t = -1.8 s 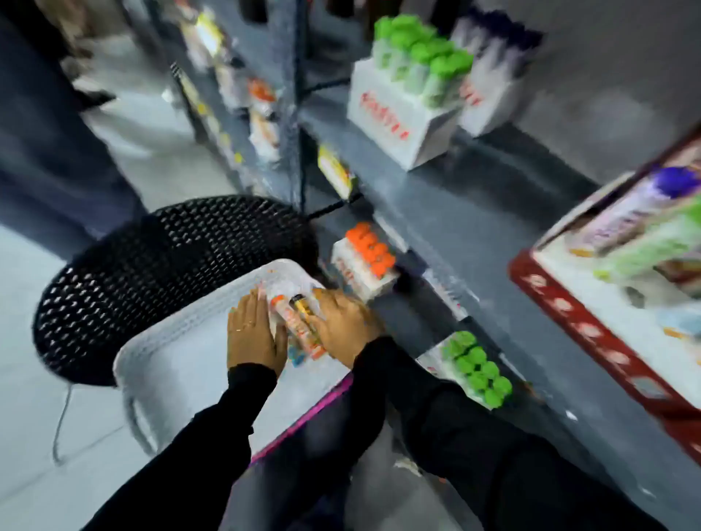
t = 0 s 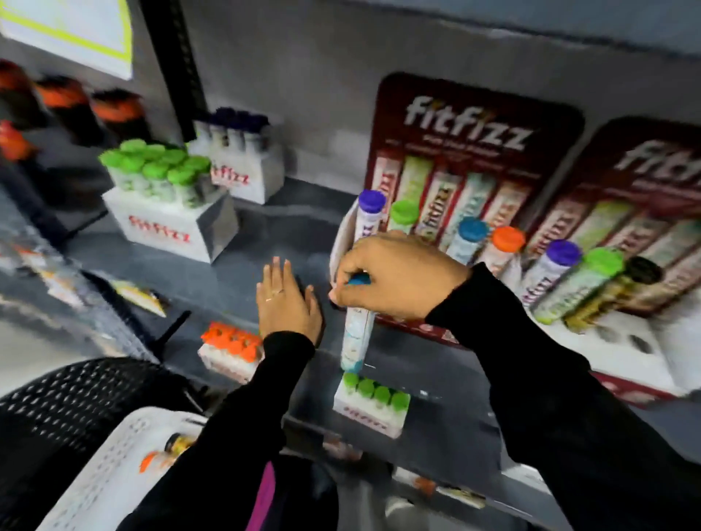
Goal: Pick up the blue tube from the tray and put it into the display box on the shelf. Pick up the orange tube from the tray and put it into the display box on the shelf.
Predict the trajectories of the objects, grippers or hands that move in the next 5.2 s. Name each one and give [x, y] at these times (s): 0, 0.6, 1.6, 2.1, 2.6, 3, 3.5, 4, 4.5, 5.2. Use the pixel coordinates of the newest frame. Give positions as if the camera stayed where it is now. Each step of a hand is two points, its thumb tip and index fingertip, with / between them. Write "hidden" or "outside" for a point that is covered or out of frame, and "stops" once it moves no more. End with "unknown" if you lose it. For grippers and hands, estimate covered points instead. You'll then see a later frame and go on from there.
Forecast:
blue-capped fitfizz tube: [357, 325] [401, 327] [683, 317] [653, 310] [647, 313] stops
orange-capped fitfizz tube: [158, 462] [158, 462] [158, 462] [158, 462] [158, 462] [158, 462] [149, 472] [140, 481] [297, 379] [495, 351]
left hand: [308, 289]/[284, 265] [320, 298]/[293, 276] [321, 298]/[293, 278] [320, 298]/[292, 278] [323, 304]/[310, 290] [221, 456]/[201, 444] outside outside [226, 340]/[208, 321] [336, 325]/[310, 312]
right hand: [326, 292]/[335, 294] [411, 302]/[388, 285] outside [696, 288]/[679, 260] [445, 252]/[425, 239] [211, 416]/[217, 427] [138, 458]/[129, 447] [138, 479]/[141, 465] [292, 360]/[265, 347] [486, 312]/[457, 286]

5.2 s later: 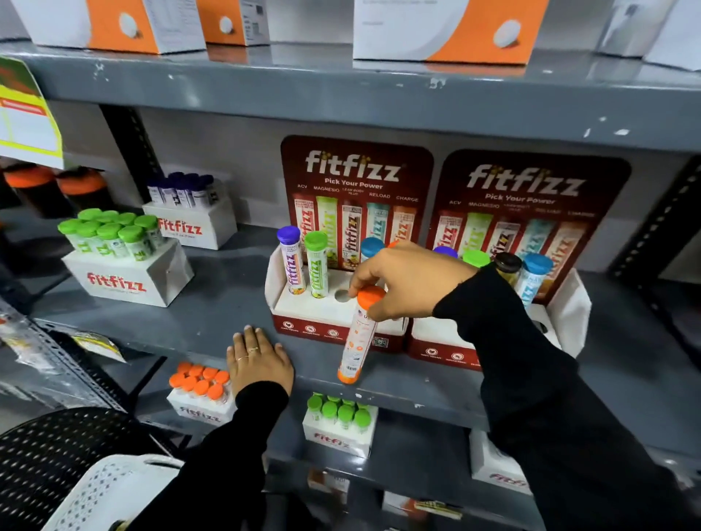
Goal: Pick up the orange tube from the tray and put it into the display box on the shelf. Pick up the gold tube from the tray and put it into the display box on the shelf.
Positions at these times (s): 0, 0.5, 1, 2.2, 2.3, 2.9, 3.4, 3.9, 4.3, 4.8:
orange-capped fitfizz tube: [359, 335] [413, 337] [550, 300] [555, 296] stops
gold tube with black cap: [120, 495] [120, 495] [120, 495] [120, 495] [120, 495] [120, 495] outside [152, 441] [252, 338] [280, 316]
left hand: [277, 346]/[257, 340] [275, 346]/[255, 331] [273, 351]/[255, 343] [277, 347]/[257, 338] [280, 351]/[261, 341] outside outside [146, 511]/[139, 529] [241, 333]/[223, 321] [255, 338]/[240, 322]
right hand: [362, 308]/[344, 292] [413, 305]/[395, 278] [566, 256]/[537, 240] [518, 239]/[500, 197] [439, 234]/[410, 193] [142, 467]/[123, 467] outside/[137, 509] [177, 437]/[165, 419] [238, 311]/[261, 317] [297, 294]/[287, 292]

